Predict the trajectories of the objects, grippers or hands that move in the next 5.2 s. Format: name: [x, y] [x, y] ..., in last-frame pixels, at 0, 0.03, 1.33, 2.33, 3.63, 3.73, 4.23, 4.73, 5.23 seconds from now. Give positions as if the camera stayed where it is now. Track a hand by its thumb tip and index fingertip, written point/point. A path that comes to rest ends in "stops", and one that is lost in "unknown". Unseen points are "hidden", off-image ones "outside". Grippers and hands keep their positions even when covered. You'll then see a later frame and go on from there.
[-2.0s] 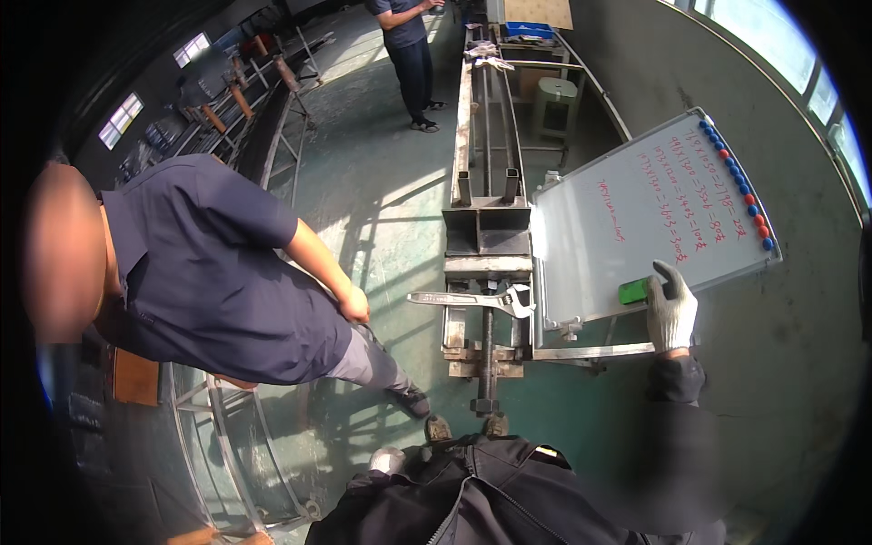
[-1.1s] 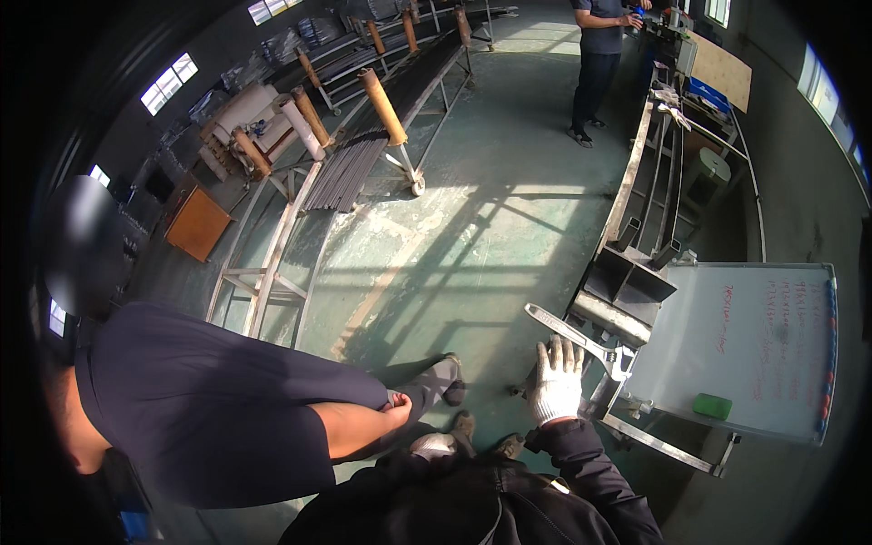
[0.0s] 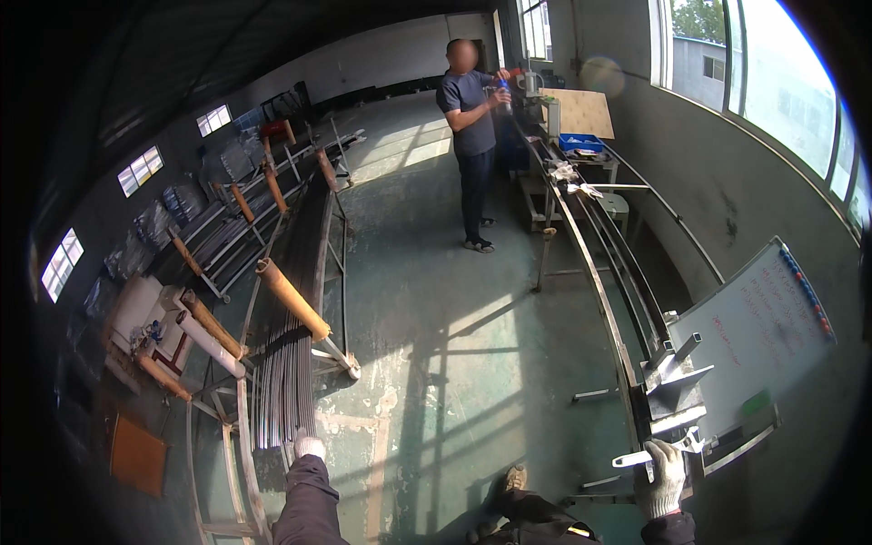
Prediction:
left hand: [303, 426]/[316, 436] [303, 425]/[317, 434] [444, 308]/[449, 305] [495, 324]/[498, 324] [509, 328]/[507, 327] [508, 329]/[506, 328] [504, 331]/[500, 330] [498, 332]/[493, 329] [483, 332]/[482, 335]
right hand: [641, 470]/[651, 450] [643, 460]/[652, 438] [663, 319]/[684, 317] [749, 337]/[768, 331] [714, 330]/[730, 329] [714, 331]/[729, 330] [712, 334]/[727, 334] [711, 330]/[728, 328] [749, 323]/[765, 309]

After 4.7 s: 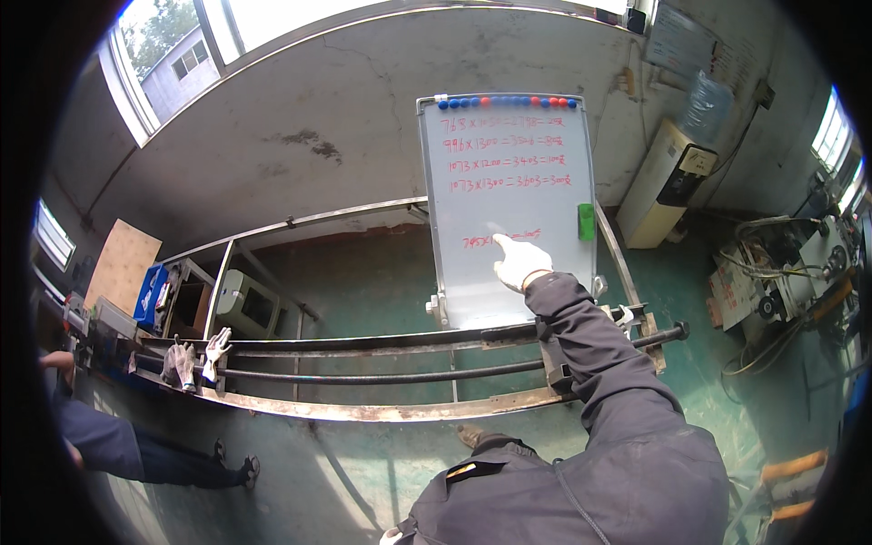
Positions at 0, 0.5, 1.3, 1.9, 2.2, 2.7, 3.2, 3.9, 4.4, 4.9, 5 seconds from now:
left hand: [408, 511]/[399, 511] [411, 529]/[411, 526] [423, 522]/[420, 520] [423, 530]/[417, 527] [414, 523]/[408, 520] [404, 518]/[397, 515] [405, 521]/[398, 519] [418, 531]/[409, 530] [427, 539]/[416, 538] [444, 538]/[440, 536] [461, 539]/[454, 535]
right hand: [497, 262]/[498, 234] [480, 193]/[471, 163] [490, 190]/[483, 167] [474, 239]/[482, 235] [519, 295]/[529, 289] [522, 292]/[530, 293] [525, 288]/[531, 291] [529, 287]/[532, 288] [527, 284]/[523, 287] [507, 298]/[510, 297] [511, 307]/[514, 298]

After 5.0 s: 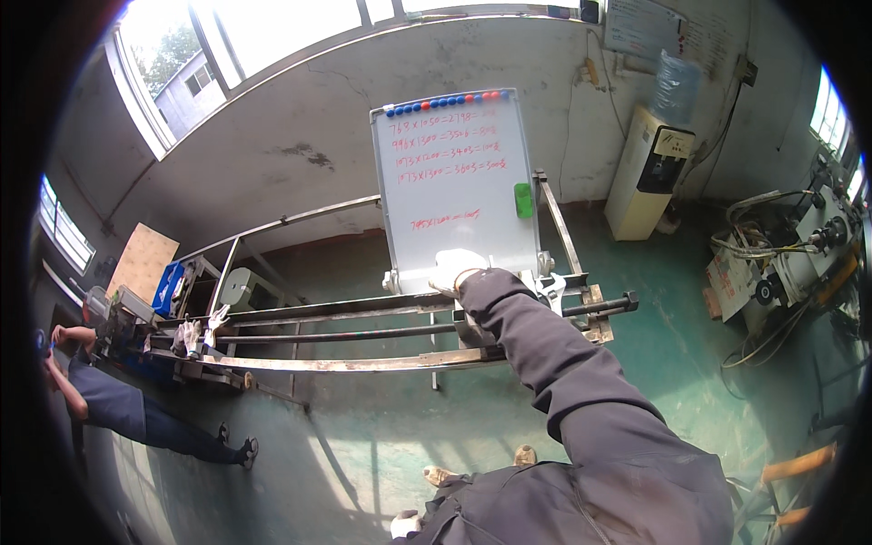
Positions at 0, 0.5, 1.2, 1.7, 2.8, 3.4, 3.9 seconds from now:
left hand: [418, 513]/[414, 510] [420, 482]/[421, 479] [553, 439]/[551, 434] [648, 413]/[643, 410] [776, 365]/[771, 366] [806, 389]/[802, 388] [819, 428]/[816, 429]
right hand: [431, 271]/[440, 265] [631, 447]/[637, 440] [600, 538]/[593, 541] [730, 487]/[729, 490] [826, 407]/[824, 412] [828, 440]/[825, 445] unknown

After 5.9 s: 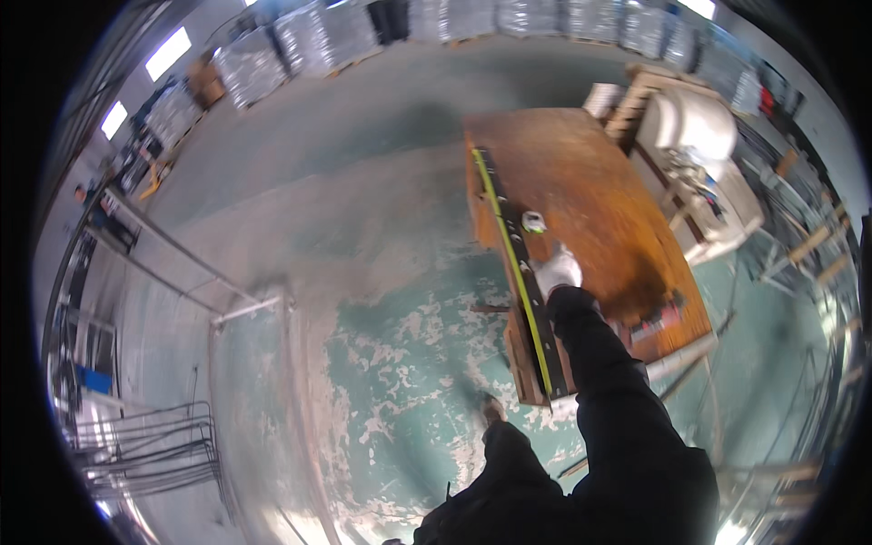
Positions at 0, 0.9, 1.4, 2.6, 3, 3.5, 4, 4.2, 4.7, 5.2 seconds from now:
tape measure: [533, 222] [437, 451] hidden hidden hidden hidden hidden hidden hidden hidden
left hand: [407, 539]/[407, 543] outside outside unknown
right hand: [534, 259]/[555, 246] [438, 422]/[436, 412] outside unknown

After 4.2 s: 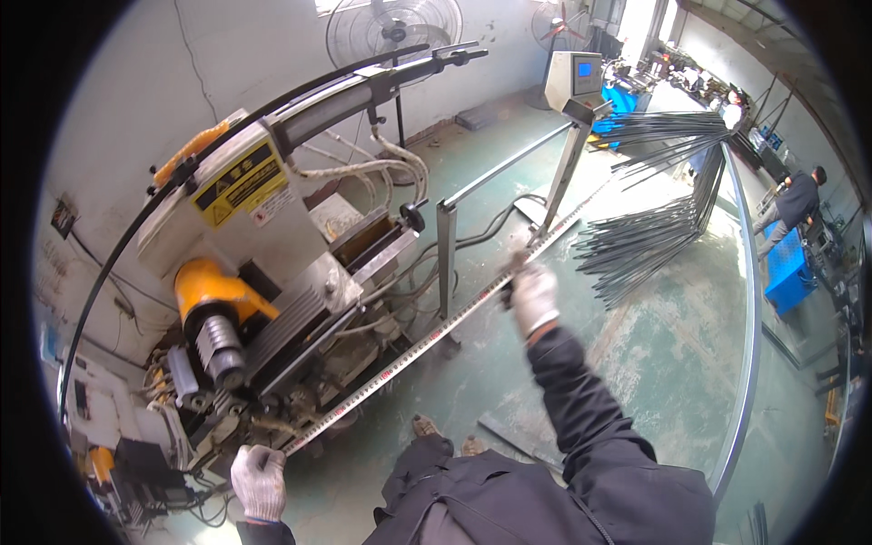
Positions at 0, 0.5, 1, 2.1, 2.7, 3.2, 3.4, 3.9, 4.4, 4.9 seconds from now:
tape measure: [278, 456] [285, 393] [292, 344] [282, 377] [282, 377] [284, 376] [284, 376] [284, 376] [278, 379] [270, 385]
left hand: [281, 454]/[276, 458] [289, 405]/[284, 405] [282, 372]/[274, 373] [288, 367]/[274, 370] [285, 366]/[273, 367] [286, 366]/[273, 366] [286, 366]/[272, 366] [286, 366]/[273, 366] [283, 370]/[269, 370] [279, 381]/[263, 379]
right hand: [509, 261]/[499, 279] [479, 190]/[471, 212] [501, 179]/[495, 195] [507, 172]/[505, 184] stops

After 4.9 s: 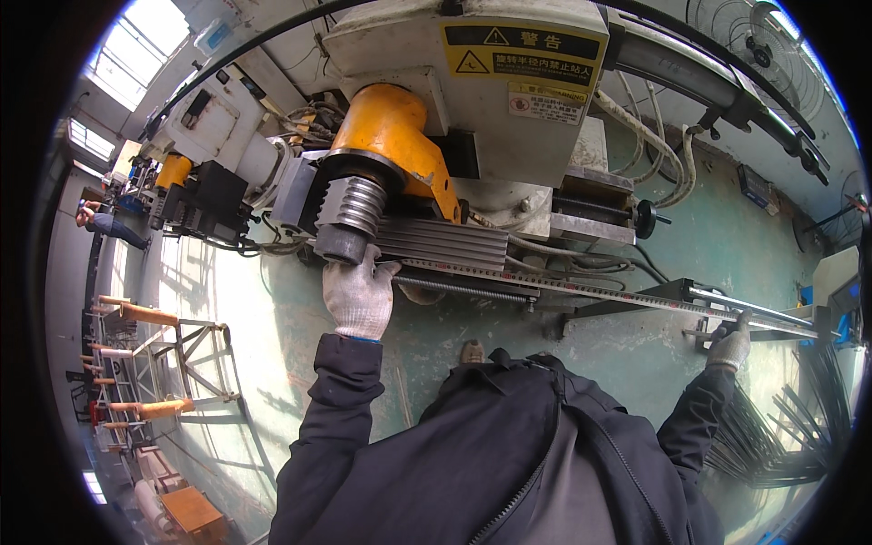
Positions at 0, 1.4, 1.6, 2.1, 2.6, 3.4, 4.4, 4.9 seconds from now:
tape measure: [381, 262] [372, 265] [378, 273] [371, 345] [383, 413] [257, 421] [170, 367] [164, 348]
left hand: [394, 266]/[379, 254] [383, 268]/[368, 265] [385, 269]/[372, 266] [383, 343]/[368, 340] [402, 401]/[404, 397] [287, 411]/[292, 409] [186, 367]/[194, 368] [175, 347]/[181, 352]
right hand: [750, 308]/[737, 315] [751, 310]/[741, 309] [746, 318]/[739, 313] [764, 294]/[759, 289] [705, 250]/[692, 235] [202, 296]/[217, 306] [148, 326]/[154, 327] [148, 321]/[154, 320]

